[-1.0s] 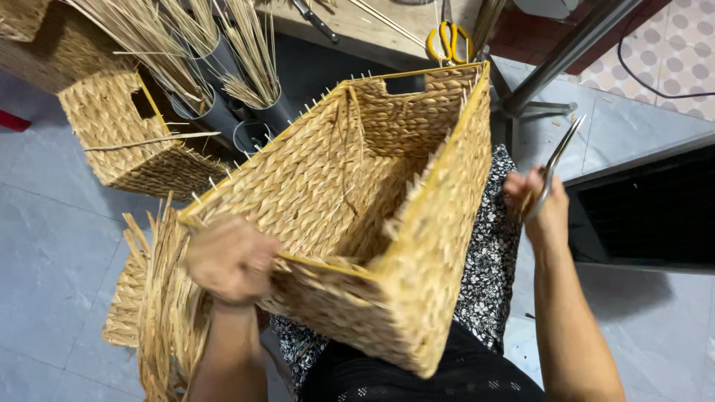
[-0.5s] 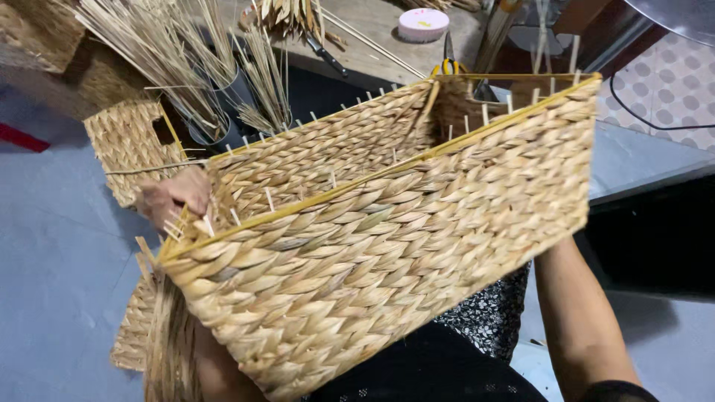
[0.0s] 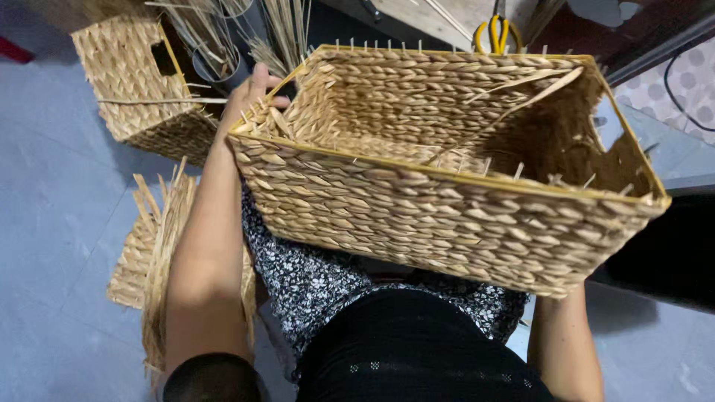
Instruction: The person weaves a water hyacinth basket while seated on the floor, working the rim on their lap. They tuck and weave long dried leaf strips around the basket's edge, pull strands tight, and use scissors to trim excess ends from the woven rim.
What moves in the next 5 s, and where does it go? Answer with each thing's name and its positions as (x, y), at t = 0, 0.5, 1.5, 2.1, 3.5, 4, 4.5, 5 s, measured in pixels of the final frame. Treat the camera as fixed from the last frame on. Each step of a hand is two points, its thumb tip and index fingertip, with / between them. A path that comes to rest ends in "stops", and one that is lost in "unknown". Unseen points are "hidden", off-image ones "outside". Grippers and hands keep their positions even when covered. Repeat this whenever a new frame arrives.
large woven basket with yellow rim: (441, 168) (442, 167) (410, 221) (407, 245) (393, 253) (399, 250) (410, 235) (402, 220)
large metal scissors: (577, 236) (578, 257) (505, 288) (478, 262) (421, 272) (421, 274) (405, 351) (381, 336)
left hand: (268, 44)/(289, 65) outside/(292, 23) (370, 301)/(362, 276) (402, 276)/(394, 257) (360, 291)/(347, 284) (315, 258)/(308, 257) (356, 295)/(358, 277) (361, 298)/(357, 286)
right hand: (550, 181)/(558, 171) (532, 242)/(563, 236) (474, 309)/(486, 280) (488, 309)/(488, 242) (438, 302)/(424, 252) (445, 291)/(434, 260) (407, 332)/(401, 321) (409, 327)/(385, 315)

